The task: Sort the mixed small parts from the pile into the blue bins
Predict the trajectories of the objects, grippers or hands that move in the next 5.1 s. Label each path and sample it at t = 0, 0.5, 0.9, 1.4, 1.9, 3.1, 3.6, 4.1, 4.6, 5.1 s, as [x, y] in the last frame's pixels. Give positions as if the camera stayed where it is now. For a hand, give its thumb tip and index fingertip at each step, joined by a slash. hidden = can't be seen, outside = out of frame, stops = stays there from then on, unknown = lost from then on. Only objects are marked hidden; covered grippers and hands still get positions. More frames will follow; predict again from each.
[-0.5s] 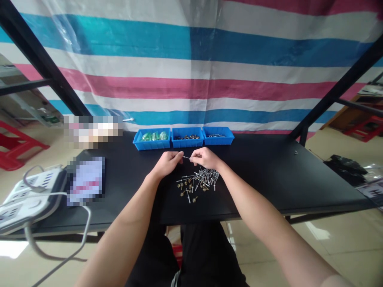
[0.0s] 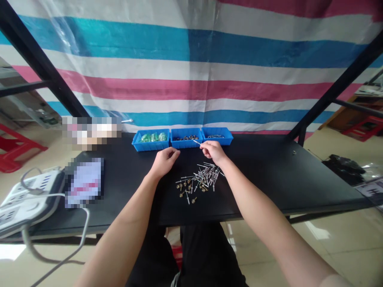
thin silver metal shaft: [197, 143] [214, 134] [216, 132] hidden hidden hidden hidden hidden hidden hidden
thin silver metal shaft: hidden hidden hidden hidden hidden [188, 158] [185, 155] [184, 155] [198, 140] [219, 129]
left hand: [180, 152]/[179, 156] [180, 153]/[179, 156] [180, 153]/[179, 154] [178, 153]/[176, 149] [179, 154]/[177, 150] [188, 160]/[187, 161] [183, 154]/[181, 160] [178, 148]/[177, 163] [179, 150]/[176, 158] [180, 150]/[176, 159]
right hand: [201, 145]/[202, 149] [214, 136]/[215, 139] [215, 135]/[215, 136] [206, 148]/[208, 150] [209, 162]/[207, 164] [185, 155]/[187, 156] [188, 155]/[187, 157] [187, 158]/[189, 162] [199, 142]/[201, 146] [218, 132]/[216, 133]

